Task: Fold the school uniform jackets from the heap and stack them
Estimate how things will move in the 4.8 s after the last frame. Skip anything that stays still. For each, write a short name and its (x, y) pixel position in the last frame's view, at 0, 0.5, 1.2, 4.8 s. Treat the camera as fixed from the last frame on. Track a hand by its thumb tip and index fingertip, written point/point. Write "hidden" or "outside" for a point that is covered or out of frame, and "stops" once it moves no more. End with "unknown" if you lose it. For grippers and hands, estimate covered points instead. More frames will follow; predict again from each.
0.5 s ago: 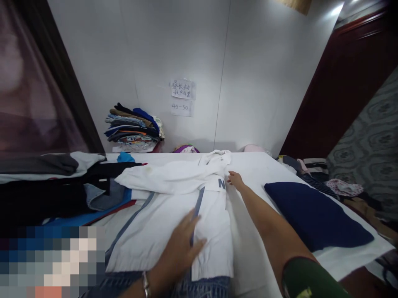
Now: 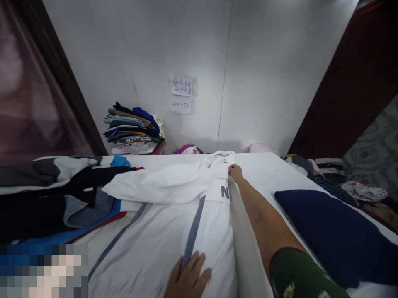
white jacket with denim trim: (177, 222) (179, 224) (174, 237) (183, 227)
left hand: (202, 294)/(214, 271) (203, 293)/(214, 272) outside/(216, 276) outside/(233, 282)
right hand: (227, 166)/(228, 167) (229, 165)/(229, 162) (211, 183)/(215, 177) (227, 170)/(232, 164)

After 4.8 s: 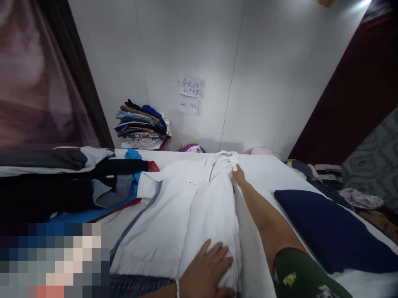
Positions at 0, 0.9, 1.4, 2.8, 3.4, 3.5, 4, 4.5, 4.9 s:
white jacket with denim trim: (190, 215) (189, 218) (187, 223) (188, 225) (190, 220) (189, 225) (187, 232) (185, 235) (203, 231)
left hand: outside/(235, 261) outside/(237, 261) (233, 288)/(235, 262) (149, 197)/(146, 196) (198, 232)/(202, 234) (202, 260)/(208, 260) (124, 261)/(128, 245) (118, 254)/(112, 242) (176, 266)/(184, 244)
right hand: (231, 168)/(235, 163) (210, 196)/(214, 187) (207, 211)/(210, 199) (198, 282)/(197, 248) (197, 282)/(195, 249) (197, 284)/(194, 251) (226, 243)/(227, 221) (235, 164)/(235, 164) (277, 115)/(277, 115)

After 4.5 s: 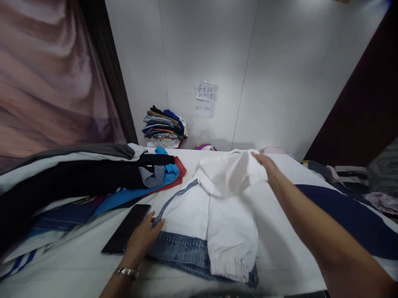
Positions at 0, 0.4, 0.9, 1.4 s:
white jacket with denim trim: (211, 207) (226, 204) (228, 208) (224, 204)
left hand: (162, 218)/(155, 212) (207, 226)/(211, 214) (219, 222)/(219, 217) (191, 208)/(199, 214)
right hand: (250, 153)/(251, 154) (288, 113)/(287, 113) (270, 131)/(271, 129) (189, 239)/(186, 224)

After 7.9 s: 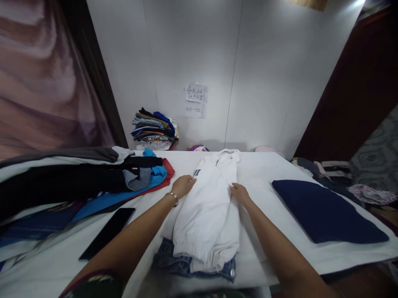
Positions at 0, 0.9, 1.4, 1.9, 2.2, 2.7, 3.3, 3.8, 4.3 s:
left hand: (195, 179)/(193, 183) (207, 162)/(204, 161) (200, 159)/(199, 161) (201, 165)/(194, 170) (204, 176)/(197, 175) (202, 181)/(194, 183) (178, 227)/(169, 218) (175, 235)/(164, 224) (180, 257)/(182, 242)
right hand: (231, 187)/(230, 184) (228, 189)/(231, 195) (229, 187)/(228, 183) (216, 201)/(216, 193) (216, 201)/(216, 193) (217, 202)/(217, 192) (219, 199)/(217, 191) (225, 226)/(221, 211) (238, 233)/(246, 216)

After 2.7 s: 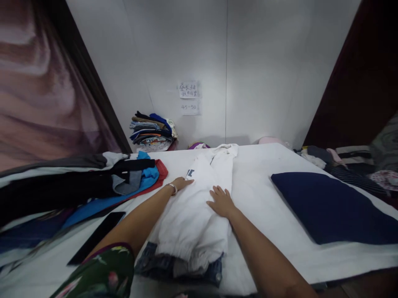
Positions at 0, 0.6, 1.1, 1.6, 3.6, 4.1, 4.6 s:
white jacket with denim trim: (199, 200) (196, 205) (195, 206) (195, 209) (182, 212) (195, 211) (192, 203)
left hand: (194, 181)/(187, 183) (161, 233)/(157, 221) (156, 241)/(150, 229) (157, 266)/(165, 247) unknown
right hand: (208, 202)/(210, 192) (208, 200)/(208, 191) (210, 230)/(208, 213) (223, 238)/(237, 216) (238, 151)/(241, 149) (272, 162)/(275, 162) (237, 159)/(237, 158)

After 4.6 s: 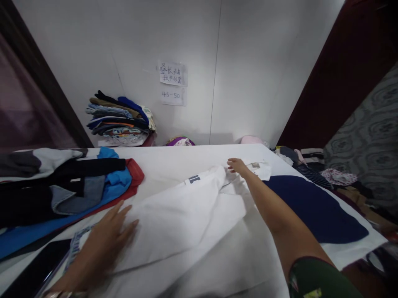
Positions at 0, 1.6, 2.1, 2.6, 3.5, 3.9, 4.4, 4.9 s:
white jacket with denim trim: (177, 217) (181, 213) (181, 214) (177, 212) (184, 220) (182, 224) (179, 220) (176, 219)
right hand: (227, 162)/(227, 161) (215, 178)/(214, 174) (267, 165)/(267, 167) (261, 163)/(262, 159) (212, 227)/(202, 220) (212, 223)/(202, 222) (238, 217)/(233, 206) (249, 197)/(248, 191)

